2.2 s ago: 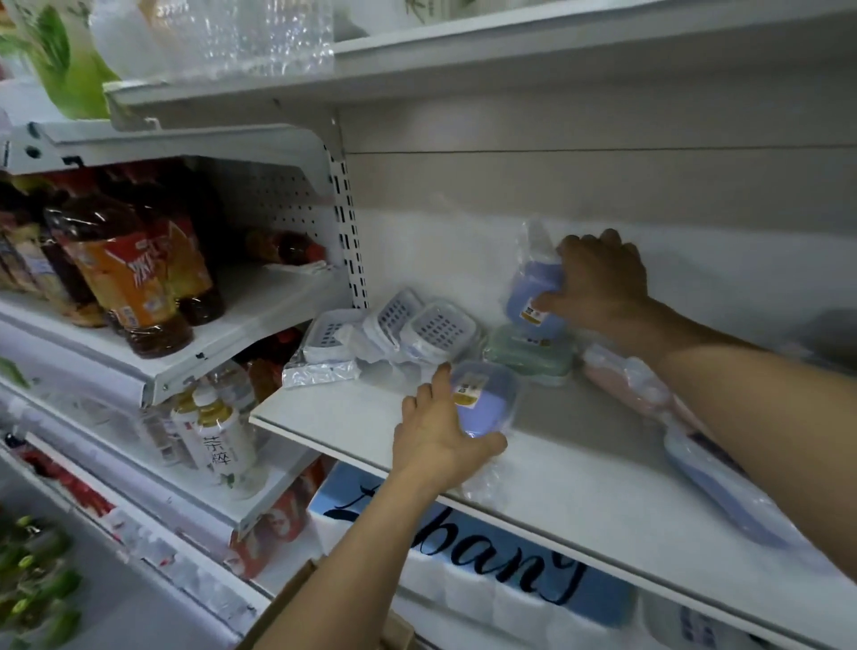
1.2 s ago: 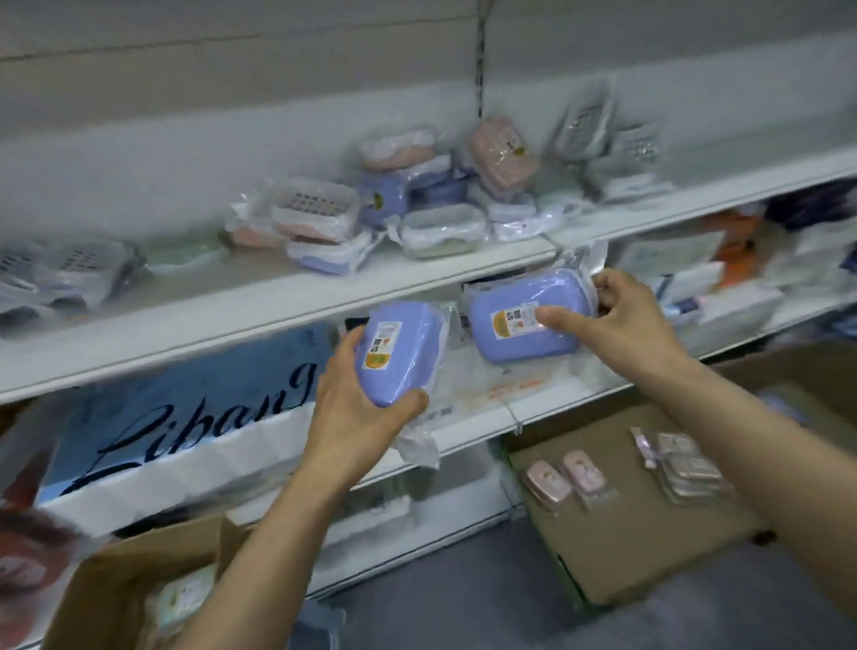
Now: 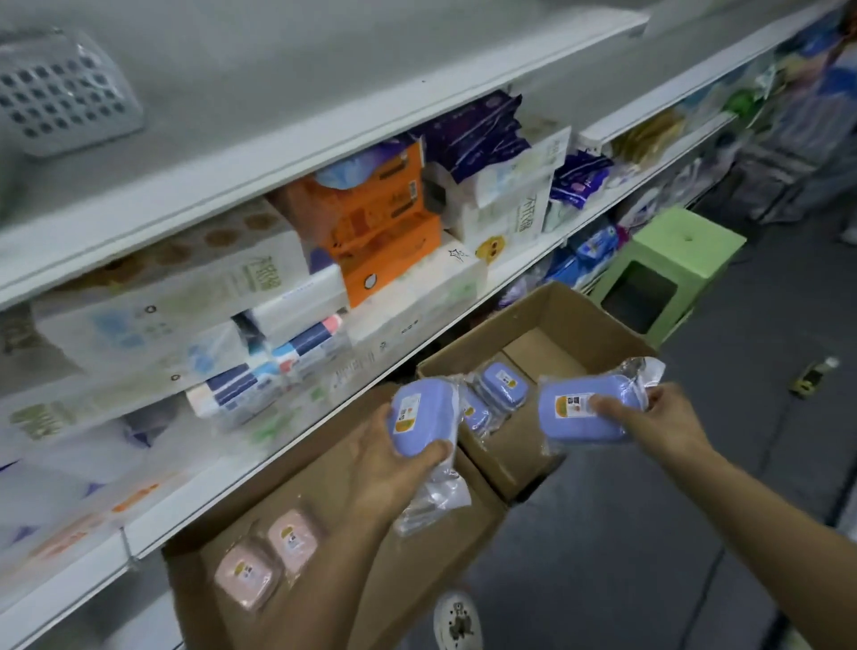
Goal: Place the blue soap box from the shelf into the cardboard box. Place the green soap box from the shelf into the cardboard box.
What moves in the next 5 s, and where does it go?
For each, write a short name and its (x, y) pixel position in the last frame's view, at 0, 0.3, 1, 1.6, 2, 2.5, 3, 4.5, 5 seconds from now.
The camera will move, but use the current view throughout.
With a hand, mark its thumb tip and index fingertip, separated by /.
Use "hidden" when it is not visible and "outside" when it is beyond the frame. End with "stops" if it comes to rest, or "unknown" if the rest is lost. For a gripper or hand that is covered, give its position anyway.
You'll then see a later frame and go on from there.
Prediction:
blue soap box: (423, 417) (461, 364) (473, 393) stops
blue soap box: (589, 407) (566, 345) (506, 374) stops
green soap box: outside outside outside outside outside outside outside (11, 290) (255, 468)
green soap box: (60, 94) (60, 94) (60, 94) (60, 94) (60, 94) (60, 94) (54, 94) (149, 145) (330, 291)
left hand: (442, 437)/(396, 396) (491, 368)/(440, 359) (504, 396)/(462, 384) (493, 358)/(464, 350) (499, 262)/(461, 233) (324, 212)/(268, 175) (14, 197)/outside (83, 320)/outside (310, 478)/(212, 487)
right hand: (588, 402)/(610, 396) (572, 336)/(586, 344) (516, 375)/(528, 378) (514, 341)/(503, 331) (528, 247)/(508, 227) (406, 152)/(378, 133) (74, 47)/outside (166, 186)/(156, 105) (373, 337)/(329, 248)

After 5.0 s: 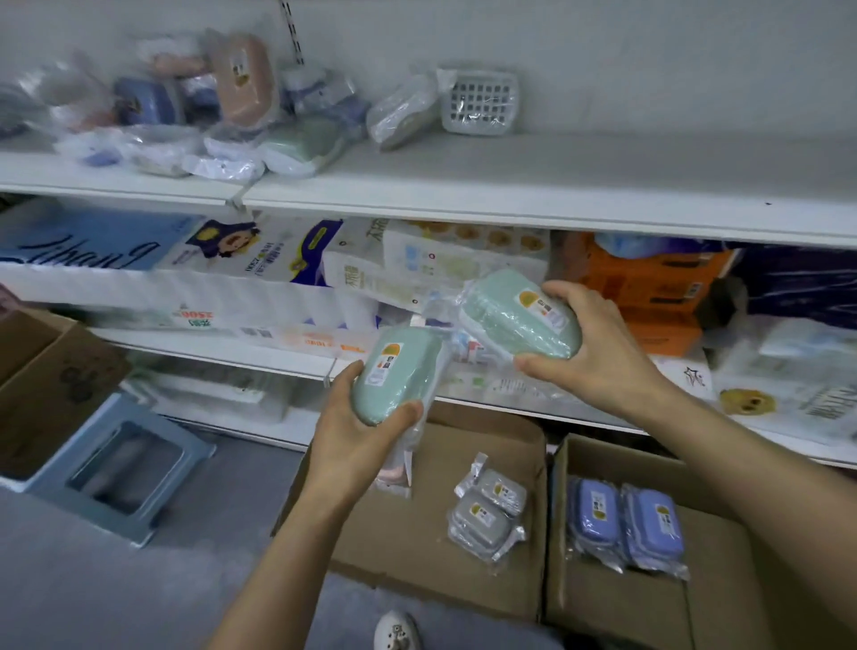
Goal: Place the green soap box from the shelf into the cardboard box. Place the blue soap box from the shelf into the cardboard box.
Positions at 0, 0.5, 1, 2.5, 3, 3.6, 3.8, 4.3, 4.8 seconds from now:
green soap box: (398, 374) (213, 435) outside outside outside hidden hidden hidden hidden
green soap box: (520, 316) (321, 360) outside outside outside outside hidden hidden hidden
blue soap box: hidden hidden outside outside outside outside outside outside (33, 152)
left hand: (415, 406)/(375, 364) (241, 459)/(192, 427) outside outside outside outside outside outside outside
right hand: (517, 364)/(542, 289) (320, 406)/(342, 326) outside outside/(4, 372) outside outside outside outside outside

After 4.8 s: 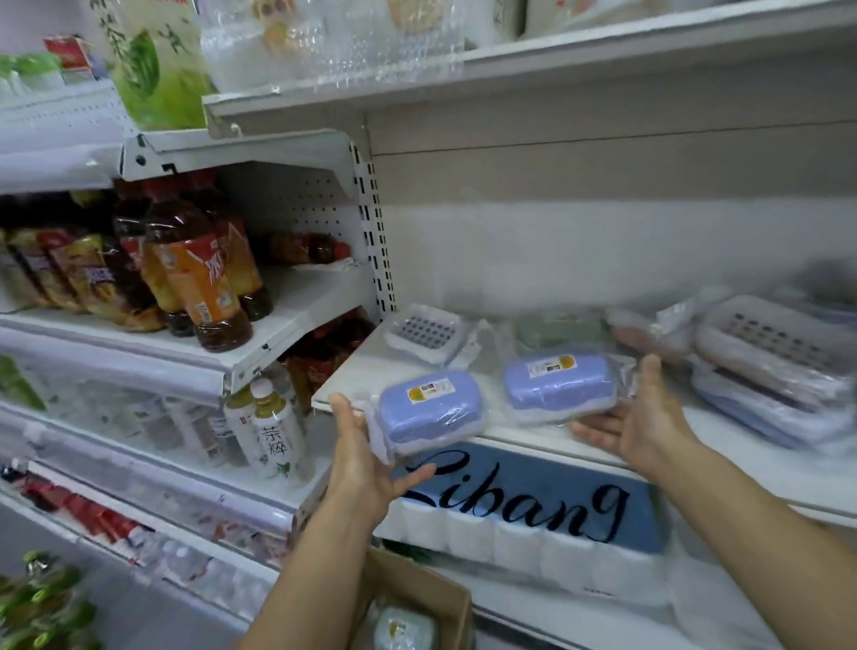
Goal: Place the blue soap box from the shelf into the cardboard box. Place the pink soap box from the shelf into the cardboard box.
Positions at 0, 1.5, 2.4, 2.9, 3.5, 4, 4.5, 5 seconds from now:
blue soap box: (428, 406) hidden hidden outside outside outside outside hidden
blue soap box: (560, 382) hidden hidden outside outside outside outside hidden

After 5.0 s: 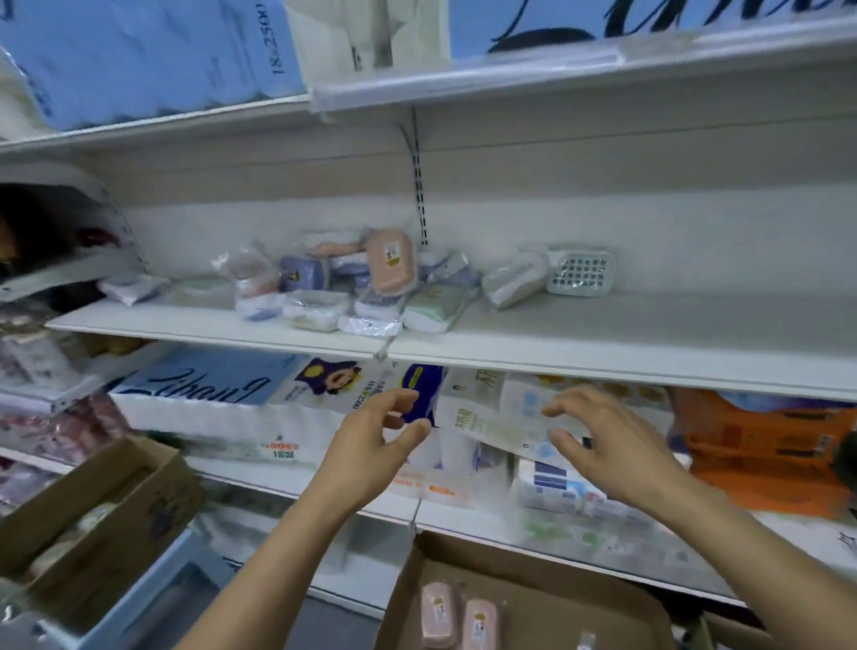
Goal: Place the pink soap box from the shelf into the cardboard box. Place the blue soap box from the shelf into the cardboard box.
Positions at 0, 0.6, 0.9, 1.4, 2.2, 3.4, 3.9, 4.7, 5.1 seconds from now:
pink soap box: (250, 272) (250, 272) (250, 272) (253, 273) (247, 277) (427, 613) (438, 618) stops
pink soap box: (335, 243) (335, 243) (335, 243) (321, 243) (295, 244) (486, 617) stops
left hand: (424, 420)/(418, 391) (304, 335)/(303, 321) (234, 271)/(232, 264) (228, 281)/(248, 269) (223, 280)/(230, 273) (429, 594)/(425, 601) (434, 621)/(422, 589) (380, 448)/(378, 417) (336, 350)/(335, 324)
right hand: (549, 430)/(542, 412) (395, 322)/(391, 316) (331, 271)/(329, 264) (337, 244)/(335, 227) (317, 232)/(305, 219) (481, 615)/(503, 625) (475, 643)/(491, 620) (437, 449)/(438, 435) (409, 350)/(408, 330)

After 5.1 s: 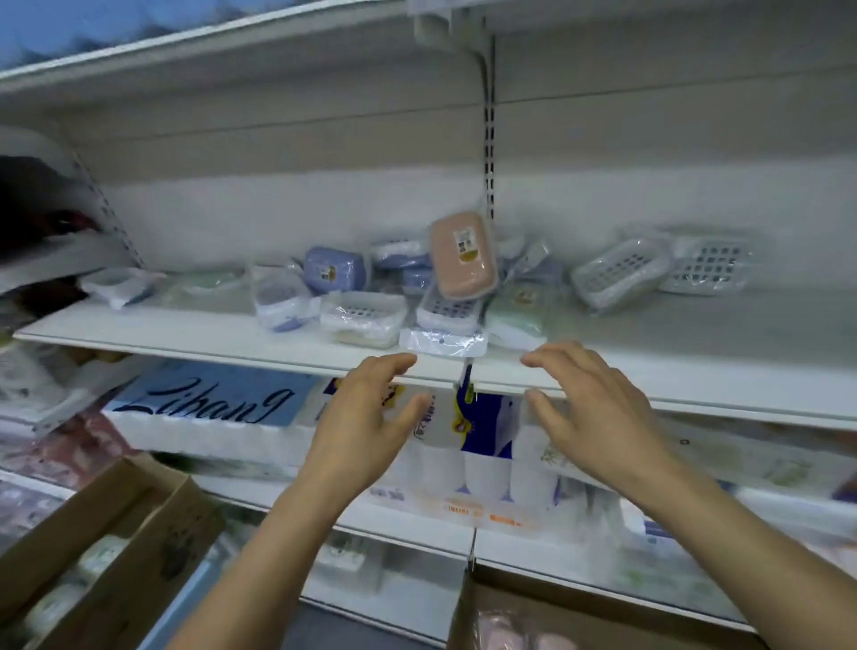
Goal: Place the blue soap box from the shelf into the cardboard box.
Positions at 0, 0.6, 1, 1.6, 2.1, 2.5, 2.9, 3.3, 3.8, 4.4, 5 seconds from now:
blue soap box: (335, 269) (343, 269) (351, 277) (324, 228) (712, 506) outside outside outside outside outside outside
blue soap box: (400, 253) (400, 253) (393, 250) (392, 189) outside outside outside outside outside stops
left hand: (426, 393)/(416, 352) (320, 268)/(329, 232) (336, 281)/(342, 245) (312, 224)/(324, 227) (743, 542)/(722, 483) outside outside outside outside outside outside
right hand: (531, 392)/(522, 360) (399, 253)/(394, 220) (402, 249)/(397, 231) (418, 200)/(406, 181) outside outside outside outside outside outside outside

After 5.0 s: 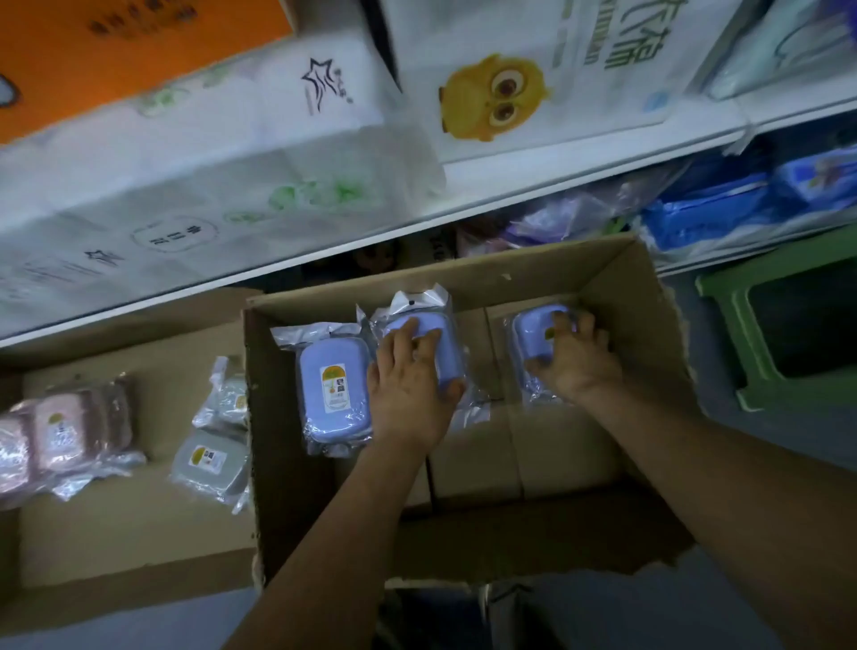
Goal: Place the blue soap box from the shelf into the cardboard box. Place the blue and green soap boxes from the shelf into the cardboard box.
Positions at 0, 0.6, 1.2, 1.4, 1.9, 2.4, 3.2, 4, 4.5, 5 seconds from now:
left hand: (458, 378)/(432, 324) (209, 372)/(109, 205) unknown
right hand: (527, 359)/(556, 312) (431, 322)/(446, 218) unknown

